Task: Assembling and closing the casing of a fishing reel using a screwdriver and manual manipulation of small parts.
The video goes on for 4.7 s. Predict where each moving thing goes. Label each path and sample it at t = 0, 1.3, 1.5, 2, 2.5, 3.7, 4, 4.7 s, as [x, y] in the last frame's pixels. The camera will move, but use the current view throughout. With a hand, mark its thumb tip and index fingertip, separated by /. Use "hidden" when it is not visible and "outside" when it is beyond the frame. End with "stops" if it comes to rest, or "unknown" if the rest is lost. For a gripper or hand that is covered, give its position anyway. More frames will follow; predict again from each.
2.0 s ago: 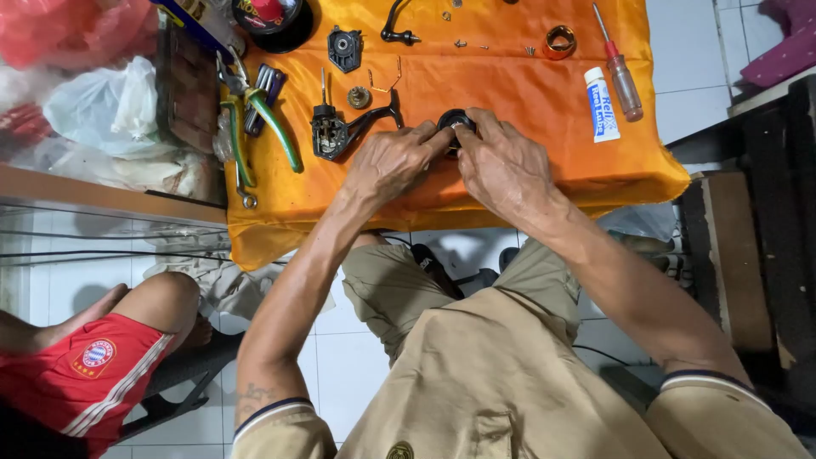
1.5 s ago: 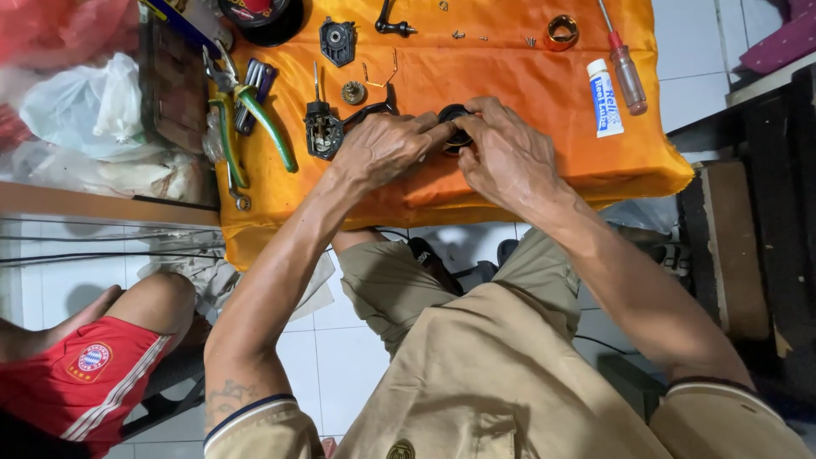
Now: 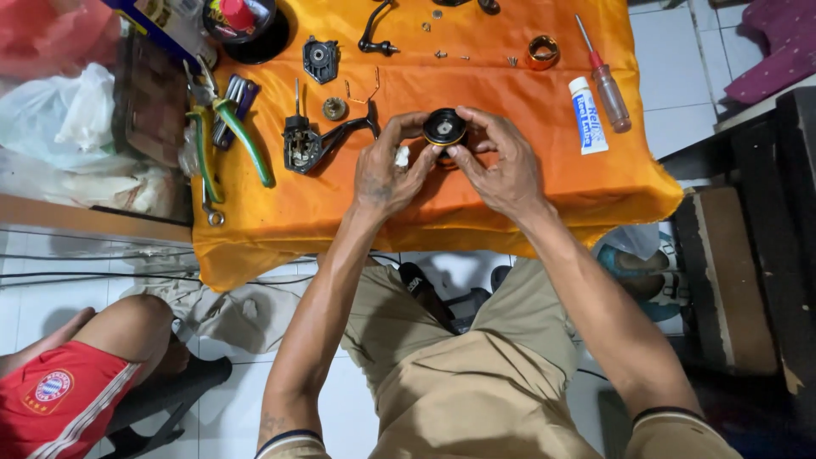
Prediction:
black and gold reel spool: [444, 133] [441, 148] [440, 150] [438, 149] [449, 161] [447, 159] [445, 158] [441, 154]
small white tissue wad: [402, 157] [398, 163] [397, 163] [397, 165] [411, 175] [409, 172] stops
left hand: [439, 147]/[427, 117] [441, 162]/[435, 121] [442, 163]/[436, 124] [444, 171]/[437, 124] [456, 178]/[457, 137] [451, 177]/[450, 135] [447, 176]/[453, 133] [456, 178]/[448, 135]
right hand: [452, 148]/[460, 109] [452, 160]/[464, 120] [449, 160]/[463, 121] [457, 166]/[457, 132] [462, 157]/[456, 130] [472, 167]/[466, 131] [461, 180]/[467, 147] [456, 187]/[460, 155]

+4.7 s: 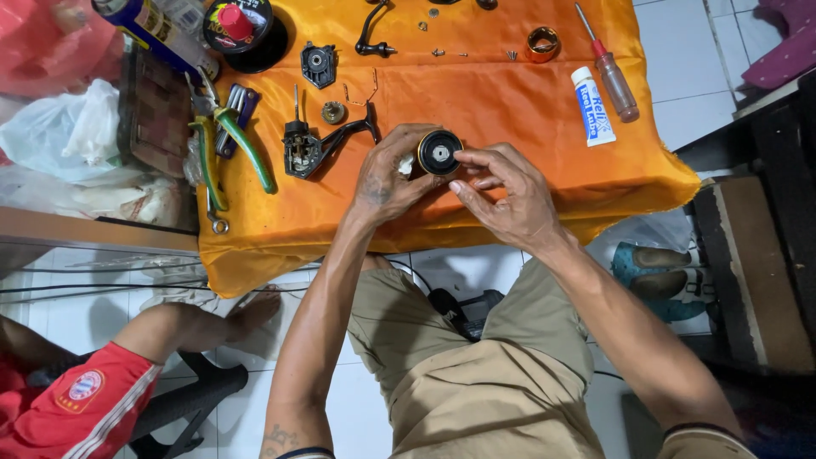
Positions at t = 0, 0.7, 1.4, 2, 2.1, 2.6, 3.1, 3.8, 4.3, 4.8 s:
small white tissue wad: [405, 166] [406, 164] [410, 167] [406, 165] [405, 166] [404, 170] [403, 166] [406, 173] [406, 174] [414, 180]
left hand: [455, 176]/[446, 132] [451, 175]/[445, 132] [447, 174]/[447, 137] [450, 174]/[444, 131] [450, 177]/[444, 135] [450, 182]/[445, 148] [451, 182]/[442, 141] [442, 170]/[441, 140] stops
right hand: [454, 186]/[458, 153] [455, 172]/[446, 147] [466, 174]/[446, 153] [455, 168]/[439, 137] [449, 169]/[440, 128] [449, 174]/[451, 134] [443, 190]/[436, 157] [437, 204]/[436, 162] [440, 202]/[436, 165] [441, 211]/[441, 172]

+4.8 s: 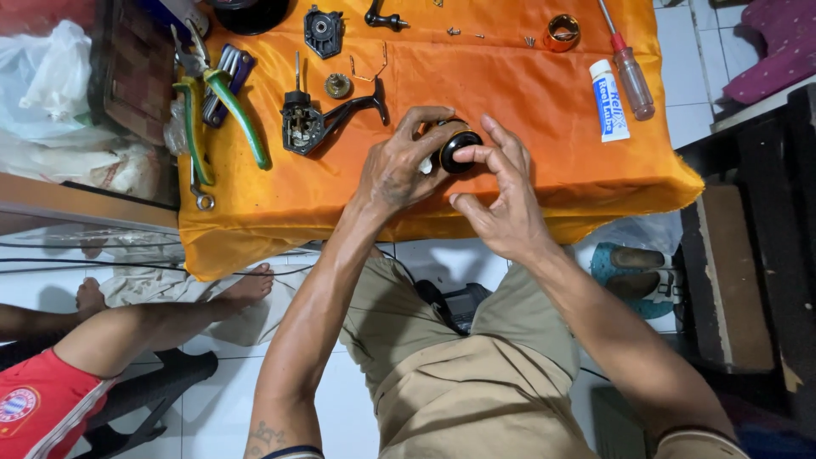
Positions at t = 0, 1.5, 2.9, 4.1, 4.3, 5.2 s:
small white tissue wad: [426, 166] [422, 158] [425, 159] [420, 155] [418, 152] [416, 149]
right hand: [453, 201]/[457, 159] [479, 172]/[464, 138] [457, 166]/[463, 150] [452, 161]/[466, 121] [457, 156]/[467, 118] [475, 147]/[476, 110]

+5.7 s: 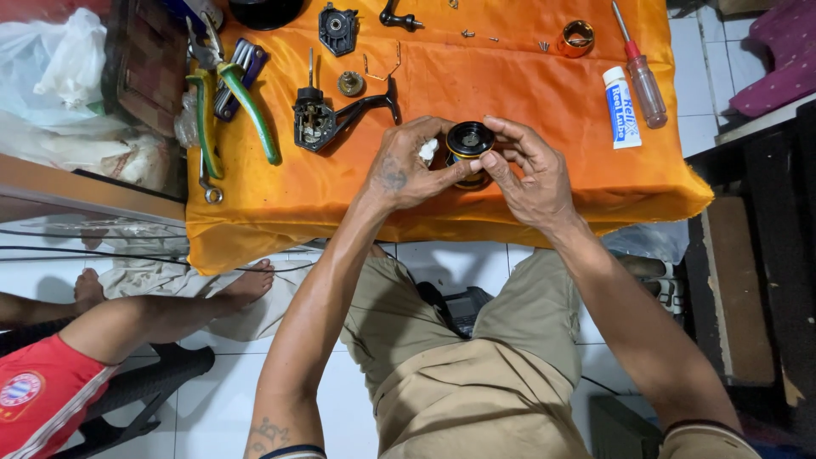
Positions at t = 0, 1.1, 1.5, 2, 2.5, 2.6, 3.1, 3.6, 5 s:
black and gold reel spool: [469, 147] [470, 145] [474, 147] [473, 143] [461, 129] stops
red-collared screwdriver: [639, 66] [639, 66] [639, 66] [639, 66] [639, 56] [633, 57] [703, 4] [513, 222] [477, 222]
small white tissue wad: [428, 150] [434, 164] [439, 170] [434, 158] [432, 146] [430, 147] [409, 159] hidden [451, 268]
left hand: [480, 162]/[466, 134] [475, 164]/[457, 137] [476, 164]/[466, 139] [476, 165]/[466, 129] [469, 147]/[454, 103] [467, 148]/[452, 99] [445, 146]/[428, 109] [466, 218]/[472, 211] [489, 253]/[492, 243]
right hand: [488, 151]/[491, 117] [481, 157]/[474, 142] [488, 157]/[487, 145] [487, 156]/[485, 138] [641, 43]/[660, 30] [625, 50]/[642, 49] [707, 9]/outside [519, 242]/[511, 199] [513, 209]/[474, 199]

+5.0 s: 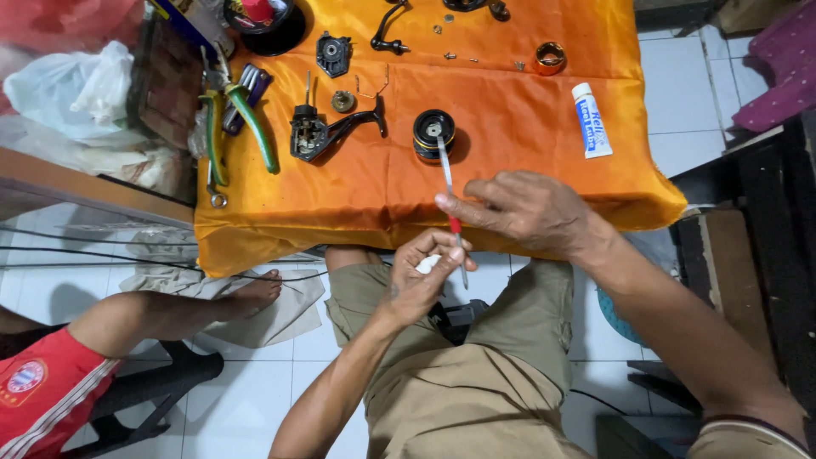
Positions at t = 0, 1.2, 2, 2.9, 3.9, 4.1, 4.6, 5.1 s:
red-collared screwdriver: [454, 222] [503, 145] [472, 151] [480, 118] [483, 92] [482, 95] [443, 138] [472, 184]
small white tissue wad: [428, 264] [409, 157] [410, 157] [406, 147] [400, 139] stops
left hand: [463, 250]/[467, 241] [461, 162]/[434, 125] [450, 159]/[438, 122] [429, 143]/[439, 131] stops
right hand: [476, 206]/[441, 197] [474, 140]/[476, 135] [450, 146]/[457, 141] [455, 118]/[461, 124] [453, 103]/[464, 119] [451, 105]/[463, 121] [440, 143]/[444, 140] [452, 171]/[448, 163]

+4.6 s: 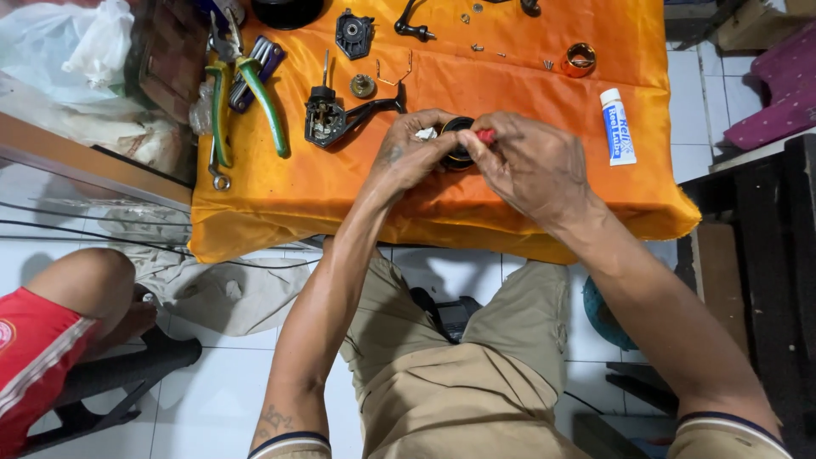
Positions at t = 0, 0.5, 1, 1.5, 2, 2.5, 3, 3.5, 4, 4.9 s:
black and gold reel spool: [456, 142] [462, 143] [463, 143] [464, 149] [464, 150] [460, 148] [459, 149] [459, 151] [474, 154] [480, 151]
red-collared screwdriver: [485, 135] [512, 187] [525, 168] [533, 152] [534, 152] [522, 159] [513, 150] [509, 158] [560, 149] [548, 160]
small white tissue wad: [426, 134] [425, 134] [424, 141] [427, 148] [425, 149] [427, 154] [428, 160] [427, 162] [433, 162] [442, 162]
left hand: [460, 138]/[468, 125] [459, 139]/[466, 124] [457, 156]/[470, 121] [457, 159]/[477, 117] [456, 159]/[476, 116] [446, 148]/[484, 114] [442, 140]/[482, 125] [441, 140]/[475, 133] [461, 145]/[479, 136] [482, 178]/[484, 143]
right hand: [475, 140]/[478, 137] [485, 171]/[481, 162] [493, 160]/[488, 157] [496, 148]/[489, 139] [497, 153]/[490, 150] [494, 154]/[487, 149] [487, 146]/[482, 142] [484, 150]/[479, 147] [521, 140]/[522, 137] [506, 146]/[514, 147]

